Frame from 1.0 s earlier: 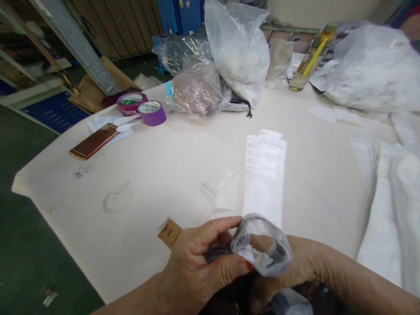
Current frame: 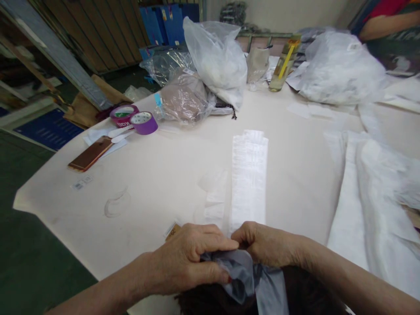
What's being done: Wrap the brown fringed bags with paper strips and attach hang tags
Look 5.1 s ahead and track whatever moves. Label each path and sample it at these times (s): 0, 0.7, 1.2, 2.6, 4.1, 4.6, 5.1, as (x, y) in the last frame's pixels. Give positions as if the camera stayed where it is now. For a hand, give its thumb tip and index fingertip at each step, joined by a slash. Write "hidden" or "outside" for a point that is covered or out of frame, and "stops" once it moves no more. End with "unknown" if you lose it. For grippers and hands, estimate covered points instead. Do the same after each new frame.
brown fringed bag: (295, 296) (300, 295) (299, 296) (287, 293) (276, 275) (255, 278) (251, 282)
coiled paper-wrapped strap: (235, 271) (237, 269) hidden hidden (238, 234) (234, 237) (239, 246)
left hand: (230, 277)/(243, 258) (224, 267)/(230, 266) (224, 286)/(219, 290) (249, 296)/(235, 280) (248, 252)/(239, 250) (239, 258)/(235, 255) (244, 260)/(238, 261)
right hand: (244, 267)/(240, 268) (243, 259)/(236, 253) (240, 255)/(231, 251) (242, 246)/(237, 242) (256, 239)/(247, 232) (259, 263)/(253, 261) (253, 266)/(257, 276)

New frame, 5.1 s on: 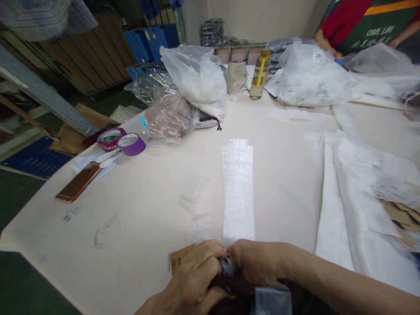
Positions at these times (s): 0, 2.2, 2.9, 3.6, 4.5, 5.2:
brown fringed bag: (249, 297) (253, 282) (253, 282) outside outside outside
translucent paper strip: (273, 301) (253, 296) outside outside outside outside
left hand: (228, 282)/(222, 284) outside outside outside/(262, 296) outside outside
right hand: (243, 284)/(246, 295) outside/(268, 289) outside outside outside outside

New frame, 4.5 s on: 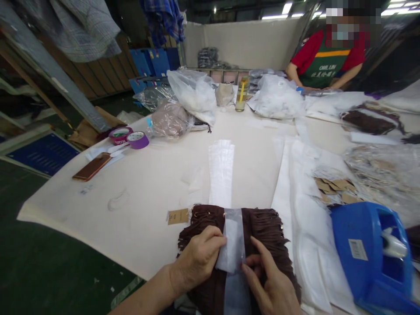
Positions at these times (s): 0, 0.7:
left hand: (216, 244)/(230, 244) (233, 246)/(227, 245)
right hand: (248, 265)/(252, 238) (242, 260)/(235, 239)

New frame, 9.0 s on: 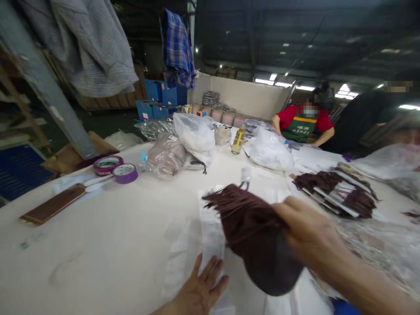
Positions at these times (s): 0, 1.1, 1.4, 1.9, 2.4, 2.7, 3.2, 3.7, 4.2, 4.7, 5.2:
brown fringed bag: hidden (277, 285) (280, 271) (265, 247) (199, 266) (202, 266) (199, 276) (201, 301) (215, 270) (206, 290) (205, 285)
translucent paper strip: (180, 258) (178, 266) (206, 256) (208, 264) (178, 303) outside outside outside outside outside outside
left hand: (215, 305)/(231, 278) (179, 227)/(181, 229) (213, 217)/(212, 221) (204, 231)/(205, 226) (163, 308)/(166, 288) (161, 304)/(167, 305) outside/(165, 309) outside outside unknown

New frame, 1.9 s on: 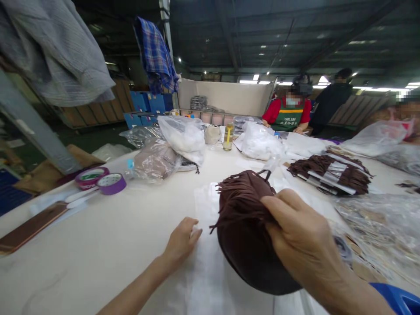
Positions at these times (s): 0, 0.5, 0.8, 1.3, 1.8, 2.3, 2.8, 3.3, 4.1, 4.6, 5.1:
brown fringed bag: (256, 232) (192, 269) (195, 268) (193, 280) (193, 308) (207, 269) (202, 295) (200, 290) (194, 289) (196, 300) (199, 311)
translucent paper strip: (207, 267) outside outside outside outside outside outside outside stops
left hand: (198, 231)/(199, 226) outside/(162, 302) outside outside outside outside unknown
right hand: (269, 214)/(261, 221) (221, 275)/(221, 249) (217, 261)/(221, 263) (218, 281)/(221, 280) (220, 292)/(226, 288) (230, 250)/(235, 245) outside/(231, 308) outside/(250, 309) outside/(244, 302) outside/(232, 308) outside/(238, 295)

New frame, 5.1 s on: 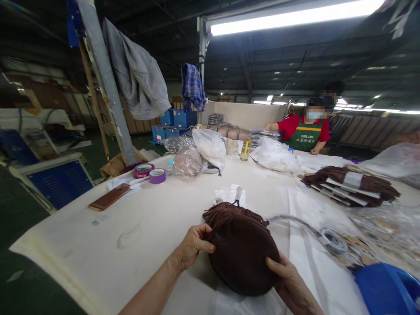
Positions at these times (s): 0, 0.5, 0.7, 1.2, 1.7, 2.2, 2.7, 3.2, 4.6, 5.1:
left hand: (217, 251)/(212, 240) (214, 248)/(206, 239) (212, 245)/(205, 236) (207, 246)/(200, 242) (211, 244)/(202, 241) (204, 243)/(204, 242) (200, 250)/(198, 246) (201, 243)/(198, 239) (216, 234)/(222, 236) (209, 222)/(212, 219)
right hand: (268, 259)/(264, 249) (271, 269)/(266, 256) (268, 263)/(264, 244) (257, 258)/(268, 263) (262, 260)/(276, 265) (260, 265)/(277, 268) (264, 267)/(273, 270) (265, 263)/(275, 270) (269, 275)/(268, 267) unknown

